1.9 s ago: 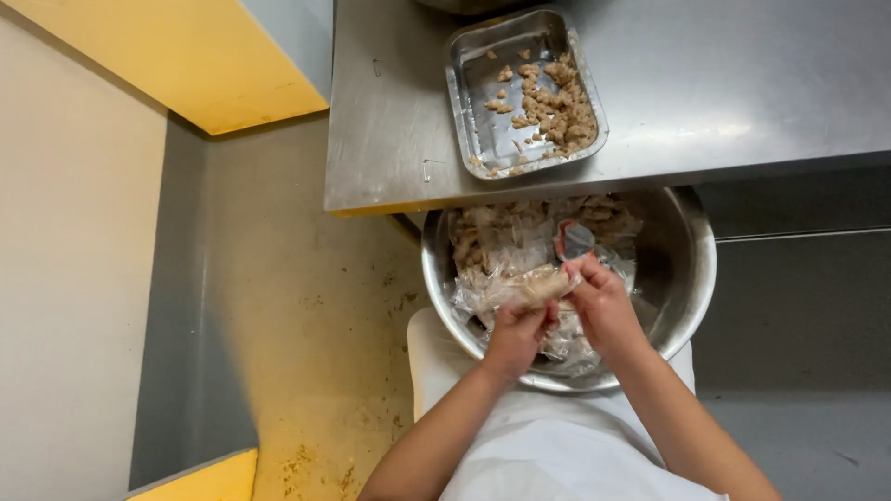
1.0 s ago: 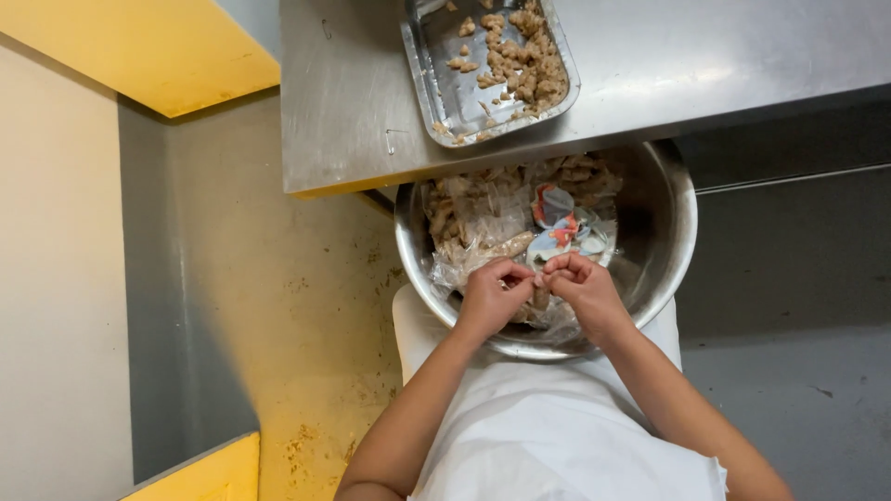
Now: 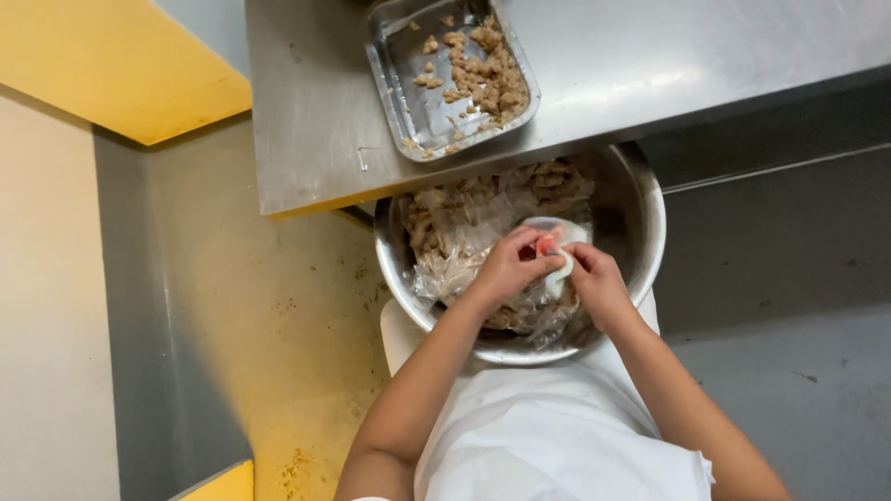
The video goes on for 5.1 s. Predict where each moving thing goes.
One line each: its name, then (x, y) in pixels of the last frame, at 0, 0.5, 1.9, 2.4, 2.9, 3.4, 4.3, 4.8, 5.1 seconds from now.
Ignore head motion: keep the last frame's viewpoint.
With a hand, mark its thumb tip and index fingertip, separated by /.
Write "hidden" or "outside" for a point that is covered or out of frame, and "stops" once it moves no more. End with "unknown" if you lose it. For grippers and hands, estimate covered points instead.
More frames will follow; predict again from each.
light blue and white cloth with orange print: (555, 248) (509, 228) (512, 216) stops
sausage in clear plastic sleeve: (568, 278) (587, 249) (505, 286) (531, 309) (510, 281) (520, 276) (529, 294) (561, 285) (601, 274)
left hand: (565, 266)/(556, 243) (496, 239)/(491, 200) (490, 235)/(506, 261) (378, 183)/(365, 154) (490, 256)/(505, 253) (403, 194)/(414, 192) (518, 280)/(528, 256) (509, 267)/(507, 254) (431, 139)/(452, 127)
right hand: (558, 254)/(553, 260) (594, 225)/(584, 226) (510, 294)/(500, 309) (517, 308)/(514, 317) (527, 245)/(520, 243) (540, 240)/(533, 250) (525, 270)/(519, 285) (556, 281)/(551, 293) (608, 268)/(601, 294)

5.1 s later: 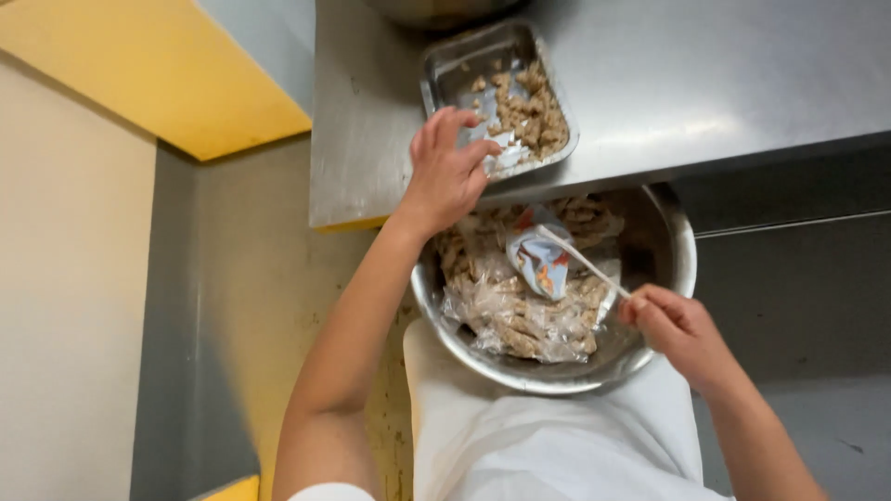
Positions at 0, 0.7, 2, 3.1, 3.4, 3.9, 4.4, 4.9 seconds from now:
light blue and white cloth with orange print: (540, 256) (540, 256) (540, 256) (562, 276) (549, 268) (504, 248) stops
sausage in clear plastic sleeve: (629, 306) (555, 308) (553, 318) (562, 303) (551, 300) (575, 330) (570, 304) (563, 302)
left hand: (474, 168)/(494, 159) (529, 316)/(536, 310) (539, 313)/(540, 311) (561, 297)/(555, 282) (537, 274)/(534, 280) (519, 300)/(533, 273) (584, 276)/(589, 264) (563, 282)/(573, 296)
right hand: (637, 301)/(628, 326) (552, 305)/(549, 293) (549, 314)/(540, 307) (565, 294)/(562, 304) (549, 302)/(543, 310) (573, 343)/(564, 326) (577, 272)/(573, 272) (564, 308)/(566, 321)

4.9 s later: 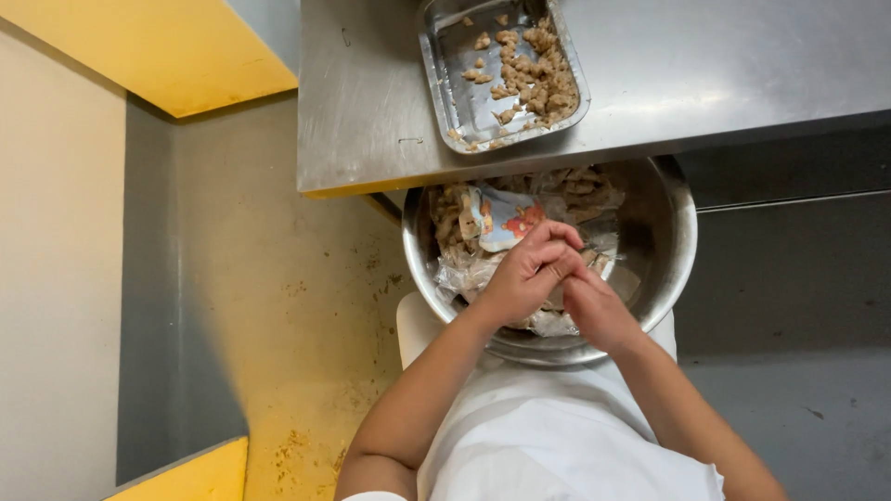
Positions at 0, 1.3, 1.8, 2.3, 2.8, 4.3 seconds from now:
sausage in clear plastic sleeve: (571, 278) (545, 271) (552, 268) (553, 270) (552, 314) (560, 297)
left hand: (575, 258)/(583, 273) (540, 251)/(540, 257) (416, 146)/(429, 143) (551, 256)/(557, 254) (539, 278)/(544, 296) (547, 286)/(546, 284)
right hand: (569, 284)/(571, 298) (564, 246)/(561, 243) (567, 249)/(562, 244) (548, 257)/(553, 264) (552, 285)/(552, 287) (554, 288)/(546, 281)

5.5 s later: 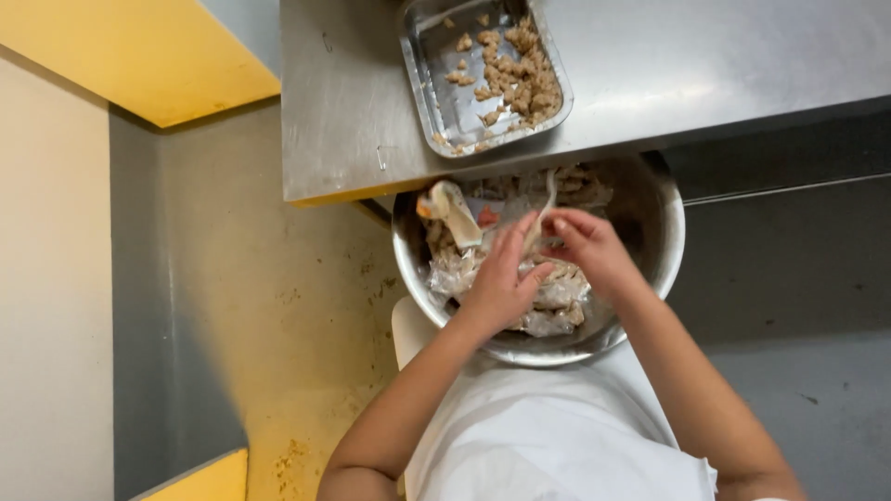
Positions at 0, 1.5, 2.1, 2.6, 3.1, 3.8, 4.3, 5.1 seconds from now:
sausage in clear plastic sleeve: (540, 245) (556, 294) (564, 303) (564, 313) (596, 298) (560, 266) (564, 249) (588, 274)
metal safety pin: (381, 157) (381, 157) (381, 157) (381, 157) (381, 157) (381, 157) (381, 157) (390, 176)
left hand: (554, 268)/(538, 215) (550, 239)/(562, 259) (556, 300)/(580, 276) (556, 309)/(567, 278) (583, 294)/(576, 286) (569, 276)/(554, 228) (585, 279)/(598, 301) (401, 184)/(394, 158)
right hand: (554, 221)/(543, 212) (555, 264)/(542, 255) (556, 291)/(556, 304) (557, 288)/(561, 311) (603, 289)/(598, 296) (575, 267)/(567, 268) (595, 239)/(587, 243) (612, 262)/(607, 262)

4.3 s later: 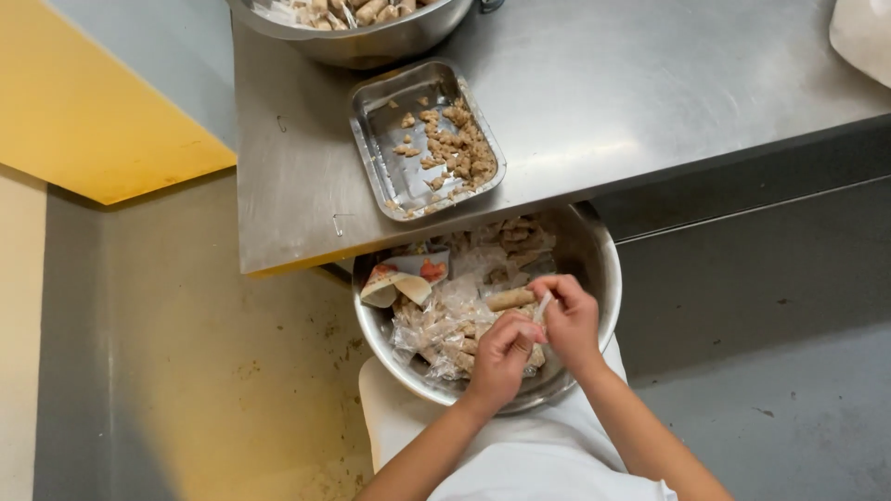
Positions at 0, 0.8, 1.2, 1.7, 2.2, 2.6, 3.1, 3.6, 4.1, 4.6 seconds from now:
light blue and white cloth with orange print: (404, 278) (404, 278) (404, 278) (404, 278) (404, 278) (404, 278) (404, 278) (404, 278) (410, 272) (442, 327)
sausage in clear plastic sleeve: (511, 298) (536, 319) (520, 329) (527, 341) (508, 350) (503, 335) (515, 347) (488, 350) (491, 355) (465, 357)
metal safety pin: (338, 224) (347, 241) (342, 231) (337, 218) (332, 205) (331, 207) stops
left hand: (531, 325)/(545, 344) (355, 249)/(346, 226) (436, 309)/(461, 295) (522, 341)/(530, 325) (317, 214)/(319, 206) (485, 327)/(493, 309) (508, 347)/(508, 347) (484, 343)/(485, 341) (413, 297)/(411, 286) (426, 323)/(433, 322)
right hand: (538, 286)/(531, 290) (555, 306)/(551, 307) (532, 314)/(527, 318) (526, 325)/(522, 330) (515, 333)/(514, 338) (517, 320)/(513, 322) (516, 336)/(508, 327) (487, 347)/(485, 341) (484, 326)/(473, 330) (461, 348)/(457, 359)

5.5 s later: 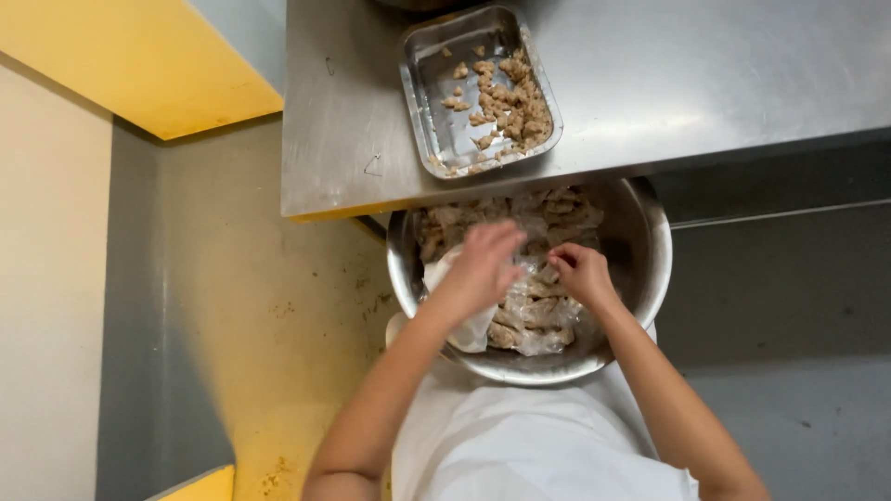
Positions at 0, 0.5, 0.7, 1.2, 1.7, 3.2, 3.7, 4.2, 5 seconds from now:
light blue and white cloth with orange print: (457, 299) (457, 299) (457, 299) (457, 299) (457, 299) (457, 299) (457, 299) (457, 299) (498, 298)
sausage in clear plastic sleeve: (548, 273) (540, 288) (522, 303) (534, 317) (523, 302) (518, 302) (523, 310) (518, 324) (523, 329)
left hand: (522, 279)/(525, 242) (536, 256)/(557, 264) (517, 266)/(528, 287) (388, 201)/(373, 175) (517, 280)/(520, 285) (502, 268)/(511, 283) (515, 301)/(515, 300) (512, 317)/(512, 308) (518, 311)/(512, 280)
right hand: (552, 261)/(550, 256) (544, 285)/(526, 278) (525, 302)/(508, 301) (519, 308)/(511, 316) (537, 273)/(534, 268) (520, 274)/(517, 276) (523, 300)/(519, 293) (518, 316)/(521, 304) (521, 309)/(516, 312)

